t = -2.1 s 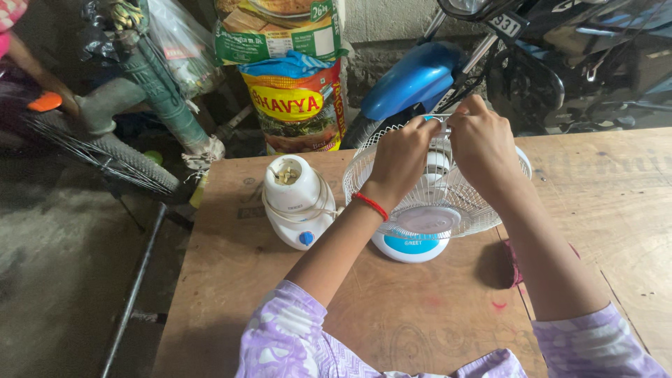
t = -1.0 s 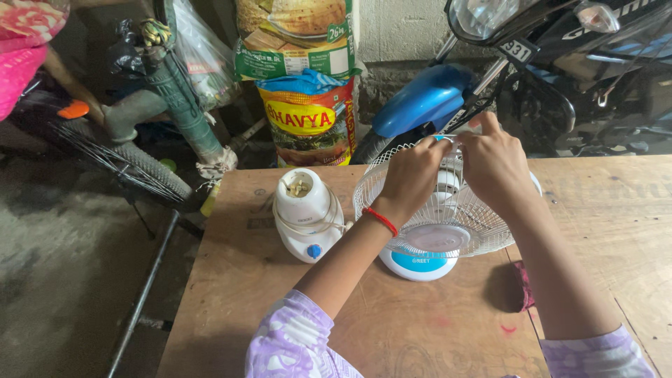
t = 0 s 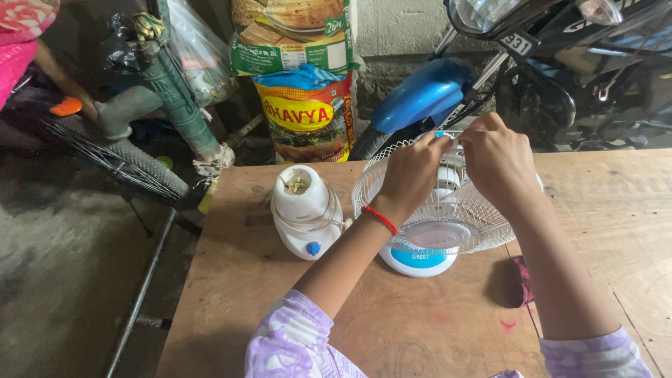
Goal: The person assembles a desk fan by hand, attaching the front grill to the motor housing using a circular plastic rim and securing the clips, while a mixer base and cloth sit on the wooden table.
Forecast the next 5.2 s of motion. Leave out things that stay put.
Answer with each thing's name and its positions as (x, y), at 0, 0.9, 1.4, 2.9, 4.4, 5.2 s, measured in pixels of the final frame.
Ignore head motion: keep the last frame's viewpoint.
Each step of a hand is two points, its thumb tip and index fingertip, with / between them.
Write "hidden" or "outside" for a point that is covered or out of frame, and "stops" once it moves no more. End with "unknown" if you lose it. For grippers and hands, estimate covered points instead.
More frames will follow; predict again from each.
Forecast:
white circular plastic rim: (539, 182) hidden hidden (521, 163) hidden hidden
left hand: (436, 152)/(449, 145) (436, 151)/(449, 145) (440, 151)/(448, 147) (442, 153)/(445, 145) (433, 153)/(440, 150) (413, 167)/(420, 138)

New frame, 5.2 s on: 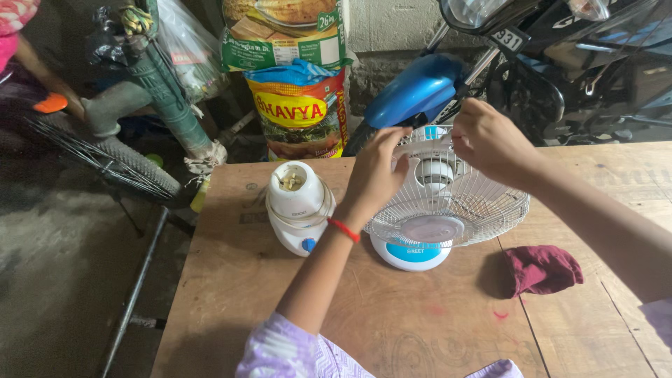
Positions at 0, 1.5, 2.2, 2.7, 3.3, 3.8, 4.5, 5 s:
white and blue desk fan: (433, 197) (435, 196) (437, 192) (446, 195) (448, 196) (438, 197) stops
left hand: (407, 159)/(413, 131) (419, 140)/(418, 131) (432, 129)/(427, 114) (454, 137)/(457, 130) (451, 148)/(452, 139) (447, 151)/(445, 137) (438, 146)/(440, 140) (440, 147)/(442, 142)
right hand: (456, 143)/(459, 139) (445, 193)/(449, 191) (499, 195)/(496, 179) (507, 166)/(503, 151) (500, 155)/(497, 136) (456, 140)/(460, 138) (455, 144)/(455, 140) (456, 137)/(454, 136)

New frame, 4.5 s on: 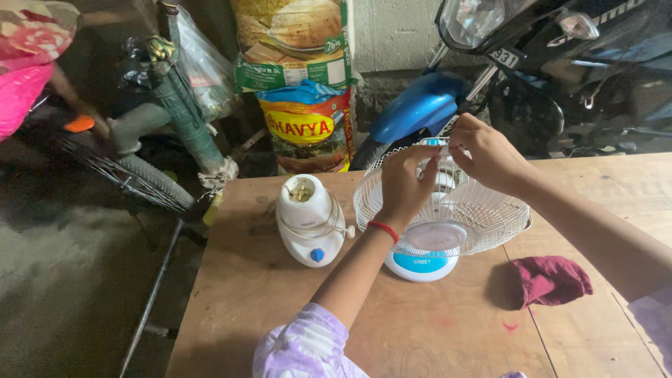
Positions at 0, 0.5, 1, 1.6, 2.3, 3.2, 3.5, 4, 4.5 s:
white circular plastic rim: hidden (501, 161) (502, 163) (502, 165) (501, 163) (502, 172) (490, 184) (473, 212) (464, 206)
left hand: (436, 157)/(437, 151) (437, 158)/(440, 153) (437, 159)/(437, 153) (438, 161)/(440, 154) (382, 183)/(377, 167) (362, 253)/(366, 250) (493, 292)/(494, 283) (516, 292)/(523, 267) (517, 284)/(509, 270)
right hand: (453, 155)/(453, 151) (454, 149)/(453, 148) (454, 152)/(455, 150) (454, 151)/(456, 147) (554, 200)/(548, 189) (517, 235)/(512, 225) (508, 241)/(505, 230) (500, 279)/(505, 271) (496, 279)/(499, 270)

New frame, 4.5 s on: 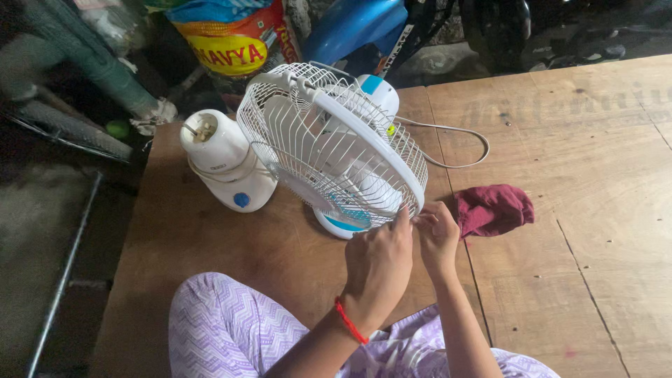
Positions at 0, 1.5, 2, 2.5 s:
left hand: (407, 225)/(402, 210) (394, 214)/(390, 219) (392, 215)/(387, 221) (368, 180)/(361, 173)
right hand: (416, 219)/(418, 209) (434, 179)/(422, 173) (431, 173)/(424, 169) (422, 148)/(409, 135)

